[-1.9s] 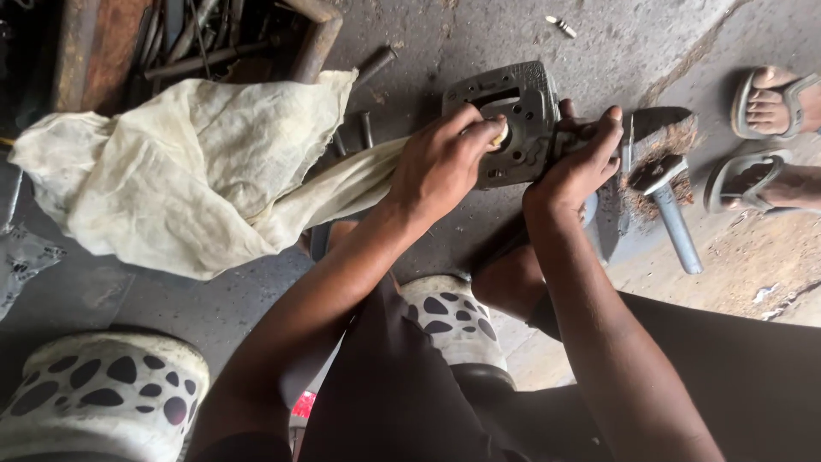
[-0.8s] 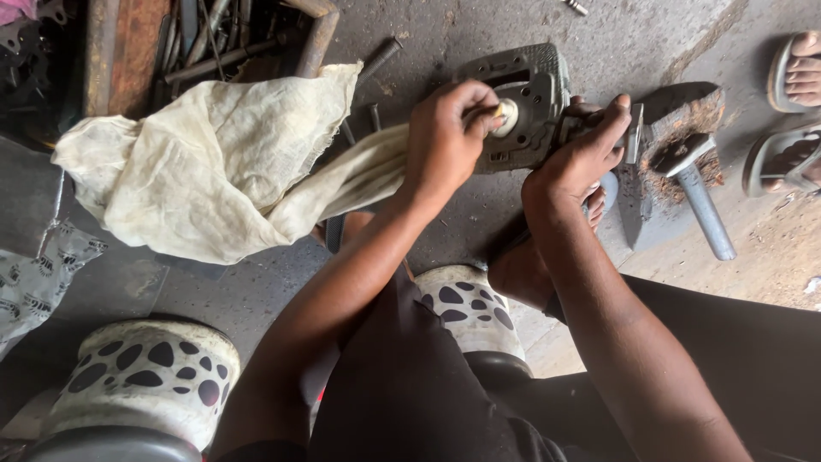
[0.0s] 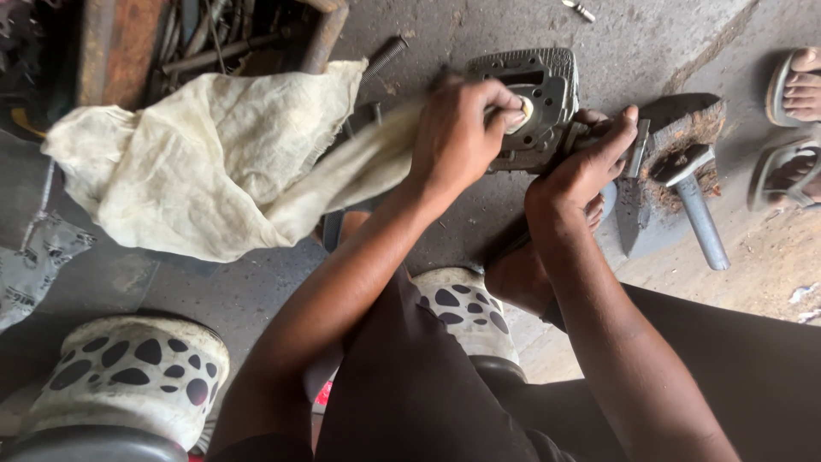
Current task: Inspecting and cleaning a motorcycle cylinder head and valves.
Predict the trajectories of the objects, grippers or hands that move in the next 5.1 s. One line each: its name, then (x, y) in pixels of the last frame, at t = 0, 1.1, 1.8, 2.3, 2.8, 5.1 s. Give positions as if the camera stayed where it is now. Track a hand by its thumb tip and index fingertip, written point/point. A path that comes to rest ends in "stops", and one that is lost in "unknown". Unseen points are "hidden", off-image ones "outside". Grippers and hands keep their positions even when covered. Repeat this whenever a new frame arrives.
finned metal cylinder head: (532, 109) (535, 118) (504, 151) (503, 148) (503, 130) (498, 148)
cream cloth rag: (218, 160) (230, 164) (232, 170) (252, 173) (263, 184) (240, 182)
left hand: (521, 108)/(519, 102) (519, 172)/(513, 100) (490, 164)/(495, 126) (477, 163)/(490, 151) (475, 162)/(475, 137) (437, 178)/(441, 146)
right hand: (639, 115)/(595, 127) (522, 195)/(579, 91) (502, 178)/(559, 67) (487, 177)/(546, 82) (485, 178)/(536, 77) unknown

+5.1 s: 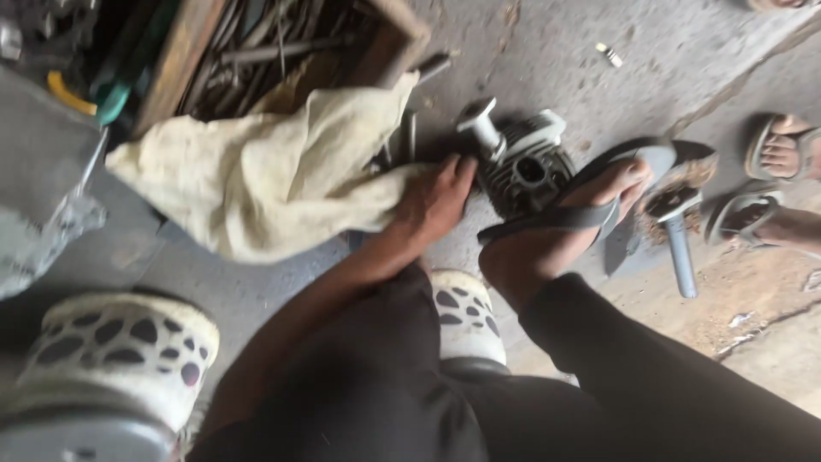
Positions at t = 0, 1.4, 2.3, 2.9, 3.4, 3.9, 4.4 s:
cream cloth rag: (269, 173) (316, 198) stops
hammer with grey handle: (679, 246) (720, 247) (625, 239) (621, 242) (679, 273) (622, 233) (671, 268)
steel punch rod: (386, 154) (523, 166) (552, 186) stops
left hand: (458, 188)/(466, 159) (521, 172)/(531, 159) (533, 175)/(563, 174) (528, 183)/(553, 182) (525, 175)/(554, 175) (530, 196)/(556, 182) (537, 198)/(550, 179)

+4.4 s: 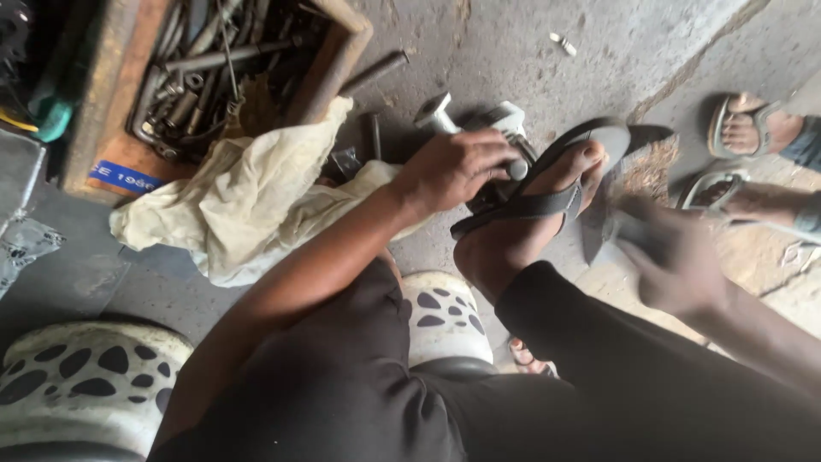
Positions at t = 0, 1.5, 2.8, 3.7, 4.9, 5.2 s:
hammer with grey handle: (631, 231) (639, 191) (665, 204) (572, 197) (658, 54) (626, 69)
steel punch rod: (516, 168) (506, 166) (504, 157) (505, 166) (402, 84) (374, 86)
left hand: (504, 178)/(514, 157) (495, 167)/(518, 158) (489, 165)/(504, 150) (499, 173)/(509, 153) (398, 98)/(392, 69) (365, 124)/(366, 83)
right hand: (588, 229)/(597, 229) (603, 231)/(613, 220) (618, 224)/(619, 231) (574, 222)/(597, 228) (668, 83)/(667, 92) (640, 105)/(654, 82)

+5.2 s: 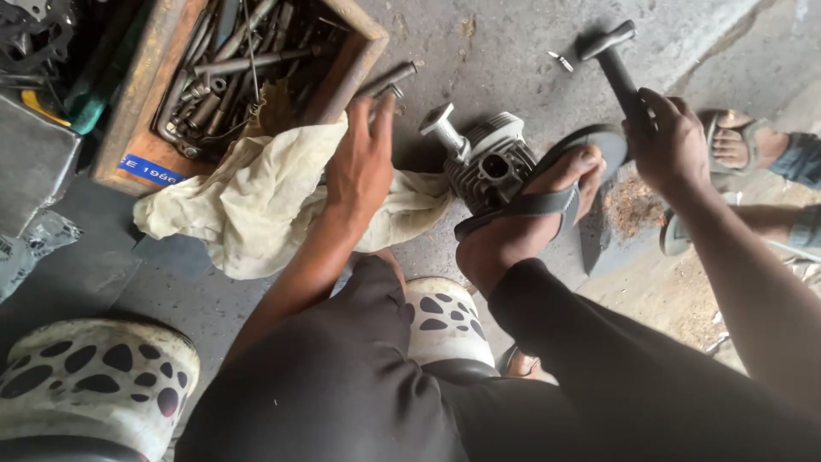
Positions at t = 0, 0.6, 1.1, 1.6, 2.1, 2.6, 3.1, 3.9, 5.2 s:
finned metal cylinder head: (490, 163) (500, 205) (540, 213) (571, 226) (588, 244) outside hidden hidden hidden
hammer with grey handle: (621, 83) (654, 140) stops
steel punch rod: (389, 99) (383, 145) (383, 145) (383, 145) (383, 145) (383, 145) hidden hidden hidden
left hand: (380, 134)/(382, 97) (484, 172)/(464, 163) (504, 200)/(493, 194) (516, 206)/(499, 206) (522, 217)/(513, 192) outside unknown

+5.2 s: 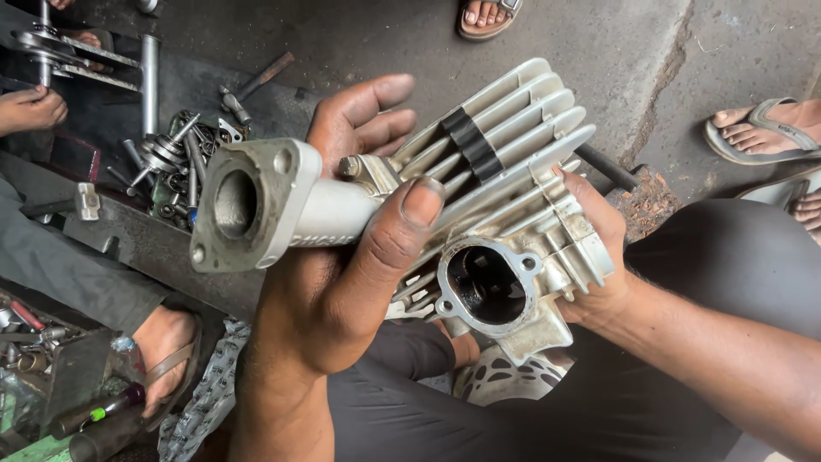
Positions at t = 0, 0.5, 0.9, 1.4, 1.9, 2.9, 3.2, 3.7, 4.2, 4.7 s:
finned metal cylinder head: (472, 205) (470, 208) (469, 206) (472, 204) (467, 186) (463, 192) (471, 183) (482, 188) (471, 183) (471, 179)
left hand: (419, 203)/(396, 102) (422, 207)/(410, 114) (441, 221)/(425, 141) (473, 260)/(409, 101) (462, 187)/(422, 97) (460, 247)/(410, 105) (461, 240)/(418, 105) (475, 267)/(396, 93) (456, 240)/(402, 95) (467, 248)/(395, 84)
right hand: (559, 174)/(496, 175) (555, 180)/(509, 176) (553, 183)/(516, 178) (574, 177)/(512, 177) (569, 163)/(504, 165) (563, 167)/(505, 168) (570, 165)/(511, 163) (570, 183)/(534, 167) (576, 152)/(504, 159) (576, 154)/(518, 155)

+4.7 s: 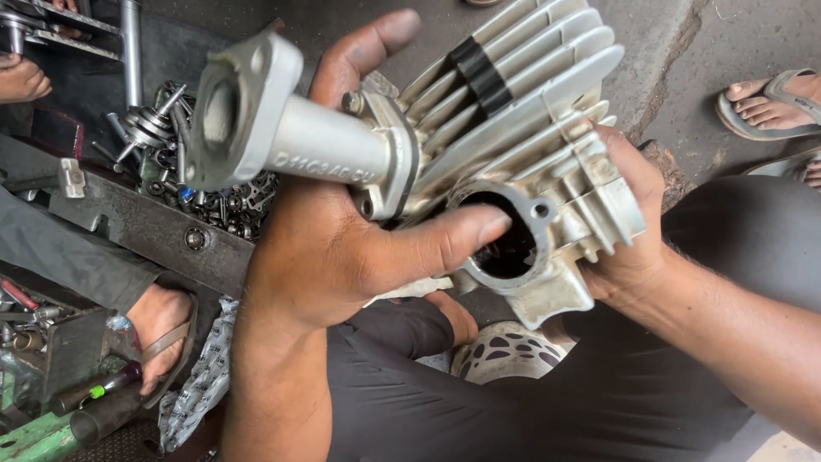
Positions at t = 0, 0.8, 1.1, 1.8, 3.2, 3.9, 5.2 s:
left hand: (484, 227)/(404, 38) (491, 217)/(421, 45) (480, 205)/(424, 51) (468, 210)/(410, 47) (471, 184)/(423, 50) (484, 158)/(415, 43) (465, 200)/(403, 49)

